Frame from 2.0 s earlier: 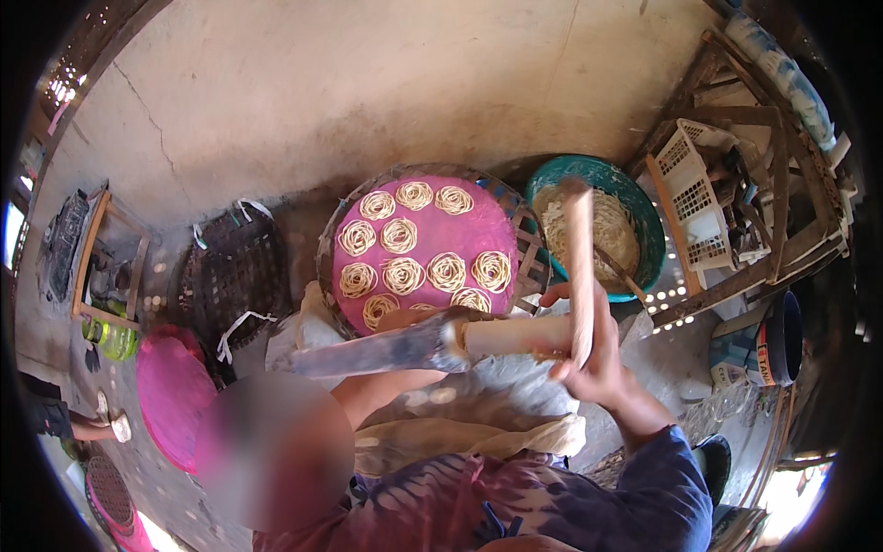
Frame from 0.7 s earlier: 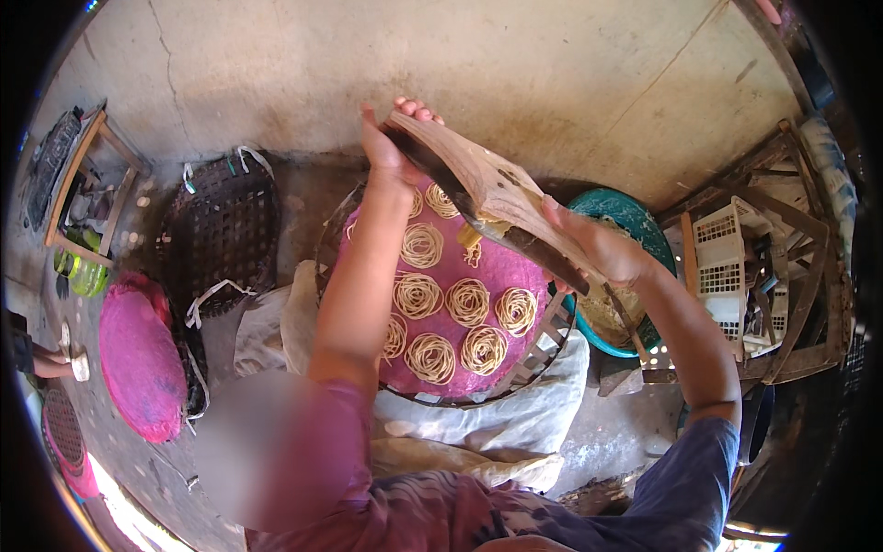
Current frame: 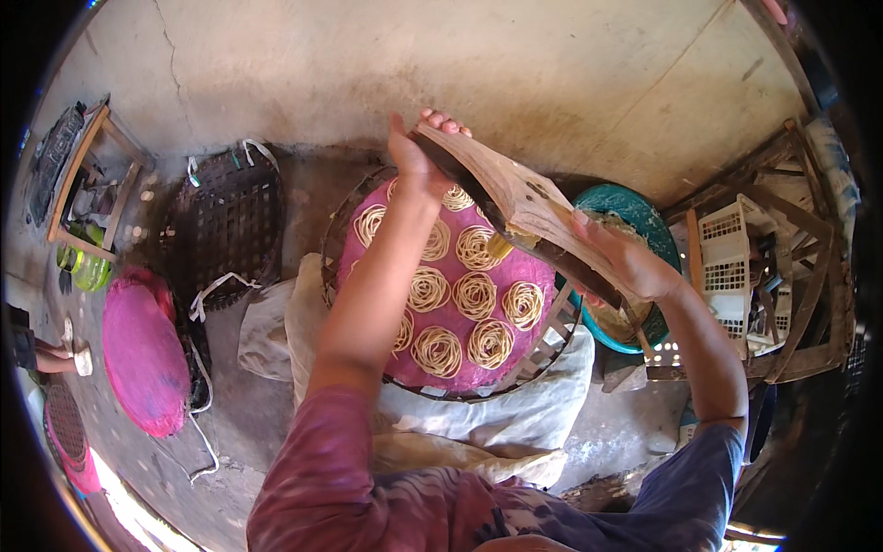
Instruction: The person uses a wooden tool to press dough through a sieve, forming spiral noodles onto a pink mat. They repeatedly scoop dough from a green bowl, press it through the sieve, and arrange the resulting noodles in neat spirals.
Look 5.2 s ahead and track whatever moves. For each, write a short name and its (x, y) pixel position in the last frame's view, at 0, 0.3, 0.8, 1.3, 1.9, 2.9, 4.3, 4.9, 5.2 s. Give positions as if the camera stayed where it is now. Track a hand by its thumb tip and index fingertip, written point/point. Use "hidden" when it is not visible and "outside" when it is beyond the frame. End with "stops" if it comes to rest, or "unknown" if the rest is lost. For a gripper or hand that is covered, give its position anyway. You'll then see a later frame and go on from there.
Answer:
dark wooden press with brass cylinder: (510, 229) (509, 232) (505, 235) (550, 236) (553, 244) hidden (389, 438) stops
light wooden T-shaped plunger: (527, 201) (524, 199) (518, 192) (569, 209) (573, 216) (497, 210) (394, 412) stops
dark woven basket with rope handles: (225, 230) (225, 230) (225, 230) (225, 230) (225, 230) (225, 230) (225, 230) (247, 257) (239, 260)
left hand: (393, 108)/(420, 114) (393, 118)/(405, 127) (372, 99)/(379, 114) (435, 115)/(473, 122) (435, 106)/(471, 116) (312, 81)/(312, 114) (267, 250)/(250, 235) (261, 342)/(259, 326) (311, 278)/(309, 270)
right hand: (581, 213)/(562, 266) (583, 198)/(520, 220) (533, 201)/(503, 201) (606, 214)/(592, 270) (618, 226)/(607, 287) (562, 254)/(558, 209) (574, 302)/(576, 297) stops

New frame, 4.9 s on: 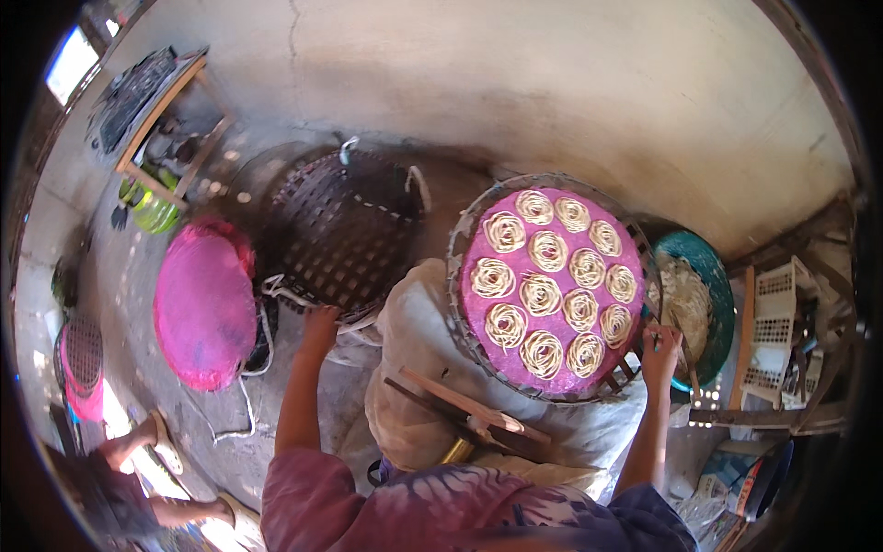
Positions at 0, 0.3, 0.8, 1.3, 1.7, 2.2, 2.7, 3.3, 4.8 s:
round pink mat full of noodle spirals: (552, 288) (552, 288) (552, 288) (551, 288) (554, 289) (532, 245) (342, 217) (342, 239) (347, 242)
round purplish-pink mat: (204, 305) (204, 305) (204, 305) (204, 305) (204, 305) (204, 305) (204, 305) (204, 305) (580, 285)
left hand: (337, 320)/(339, 304) (426, 267)/(426, 258) (453, 246)/(453, 242) (454, 247)/(449, 243) (471, 243)/(466, 242) (418, 190)/(413, 187) (276, 195)/(277, 193) (300, 219)/(290, 206) (540, 357)/(568, 348)
right hand: (647, 334)/(650, 329) (644, 333)/(647, 332) (636, 321)/(635, 318) (636, 298)/(637, 301) (639, 296)/(639, 298) (661, 226)/(661, 223) (411, 199)/(417, 196) (384, 246)/(391, 234) (677, 399)/(669, 394)

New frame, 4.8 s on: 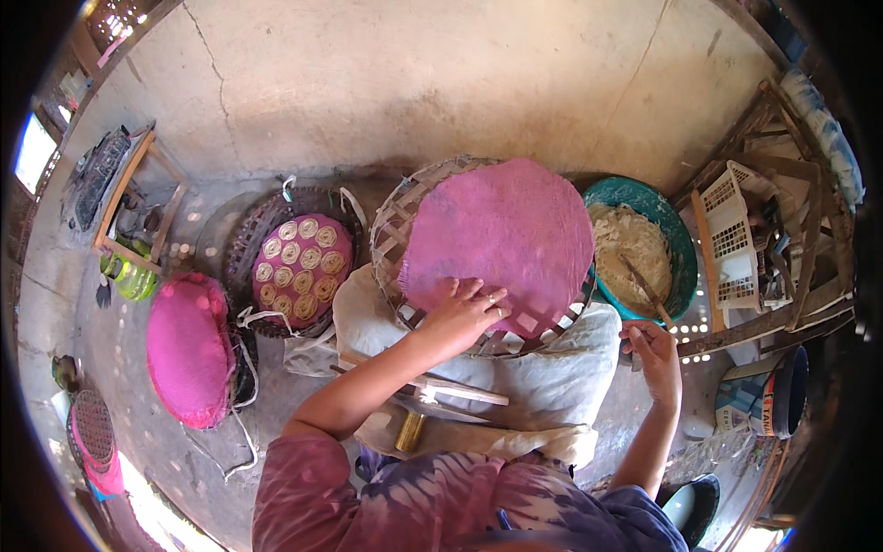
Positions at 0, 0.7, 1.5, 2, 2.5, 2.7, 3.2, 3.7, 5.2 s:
round purplish-pink mat: (497, 246) (213, 388) (275, 411) stops
round bright pink frayed mat: (189, 348) (189, 348) (193, 352) (215, 241) (469, 227) (478, 236) (479, 246) (482, 253) (482, 253)
left hand: (481, 322)/(506, 309) (228, 439)/(234, 433) (213, 333)/(210, 331) (247, 238)/(251, 227) (525, 306)/(523, 301) (520, 309)/(525, 300) (519, 318)/(524, 299) (502, 319)/(512, 283) unknown
right hand: (632, 328)/(623, 326) (622, 274)/(614, 278) (645, 287)/(641, 286) (630, 292)/(624, 291) (652, 345)/(645, 343) (626, 324)/(616, 319) (559, 274)/(559, 264) (758, 292)/(740, 281) (759, 292)/(754, 283)

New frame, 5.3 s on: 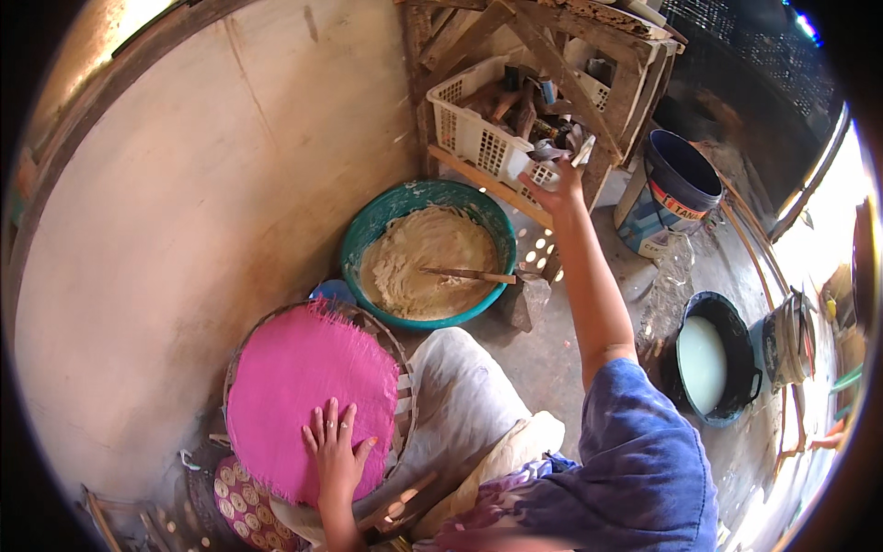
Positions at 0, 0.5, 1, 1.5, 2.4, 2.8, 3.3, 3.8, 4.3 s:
dark wooden press with brass cylinder: (407, 524) (407, 524) (407, 524) outside (312, 476) (319, 478) (320, 455) (303, 434) (314, 482)
light wooden T-shaped plunger: (395, 505) (395, 505) (390, 508) (365, 515) (308, 423) (315, 426) (317, 416) (307, 392) (308, 437)
left hand: (373, 440)/(351, 409) (379, 433)/(356, 401) outside/(267, 547) outside (201, 463)/(216, 469) (201, 464)/(221, 471) (280, 442)/(309, 426) (304, 453)/(310, 436) (322, 501)/(298, 476)
right hand: (562, 156)/(552, 154) (499, 231)/(492, 235) (428, 501)/(419, 487) (419, 532)/(390, 504) (287, 446)/(358, 466) (309, 447)/(371, 460) (330, 428)/(380, 445) (322, 409)/(367, 430) (331, 464)/(375, 475)

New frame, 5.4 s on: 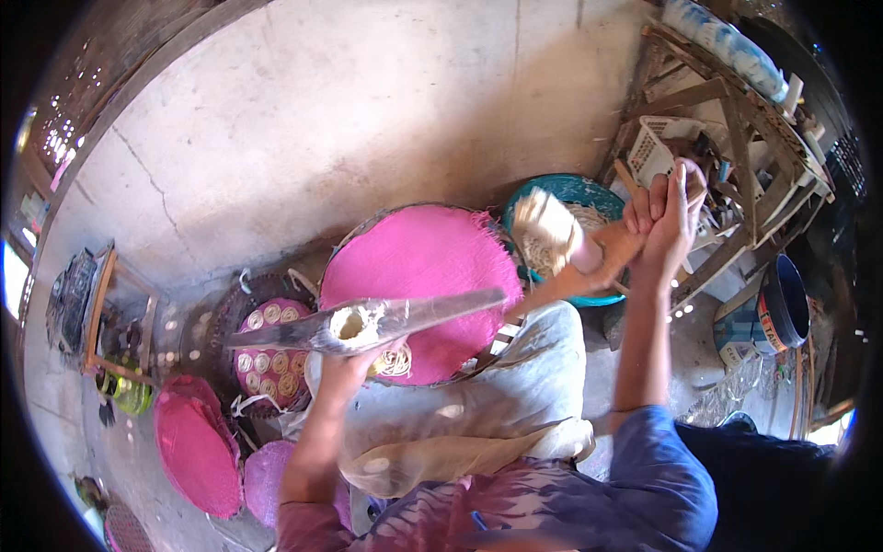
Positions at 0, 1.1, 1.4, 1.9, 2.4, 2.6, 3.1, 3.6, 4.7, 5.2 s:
dark wooden press with brass cylinder: (353, 326) (452, 88) (461, 64) (493, 81) (378, 60) (329, 79) (327, 94) (415, 225) (310, 254) (246, 273)
light wooden T-shaped plunger: (593, 259) (461, 183) (503, 162) (550, 165) (474, 135) (444, 154) (397, 179) (295, 253) (268, 253) (278, 357)
wooden dough spatula: hidden (556, 208) (578, 197) (605, 197) (590, 264) (581, 270) (622, 221) (487, 215) (417, 243) (556, 251)
left hand: (397, 332)/(395, 305) (488, 94)/(479, 87) (493, 54)/(483, 49) (512, 61)/(502, 63) (393, 32)/(396, 37) (337, 57)/(352, 73) (356, 91)/(357, 89) (420, 224)/(411, 208) (326, 249)/(322, 236) (276, 276)/(265, 258)
right hand: (672, 172)/(668, 168) (596, 246)/(588, 228) (621, 230)/(613, 207) (648, 226)/(638, 205) (604, 270)/(589, 260) (588, 277)/(582, 273) (658, 245)/(652, 231) (550, 225)/(535, 204) (482, 282)/(467, 250) (565, 276)/(572, 253)

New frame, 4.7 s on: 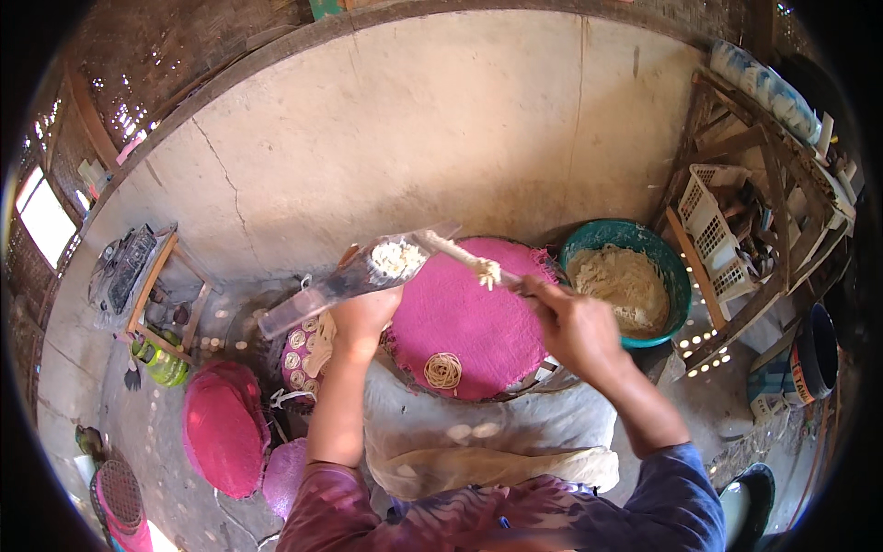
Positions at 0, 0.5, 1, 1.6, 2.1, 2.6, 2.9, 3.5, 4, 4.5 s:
dark wooden press with brass cylinder: (386, 265) (327, 272) (393, 334) (498, 408) (507, 352) (483, 333) (496, 329) (508, 343) (493, 329) (529, 324)
light wooden T-shaped plunger: (348, 258) (343, 350) (551, 363) (511, 372) (545, 298) (500, 303) (510, 297) (525, 315) (493, 296) (545, 297)
wooden dough spatula: (483, 268) (605, 291) (635, 316) (635, 316) hidden hidden hidden hidden hidden hidden
left hand: (401, 263)/(399, 251) (354, 278)/(346, 262) (420, 329)/(409, 307) (520, 426)/(531, 391) (384, 220)/(468, 198) (395, 260)/(416, 253) (397, 252)/(418, 247) (414, 261)/(423, 263) (378, 267)/(385, 269) (445, 245)/(461, 245)
right hand: (537, 306)/(526, 278) (610, 313)/(619, 293) (590, 353)/(534, 391) (535, 441)/(555, 352) (617, 315)/(554, 396) (547, 308)/(546, 355) (555, 298)/(559, 346) (574, 302)/(546, 342) (513, 345)/(502, 352) (577, 295)/(576, 340)

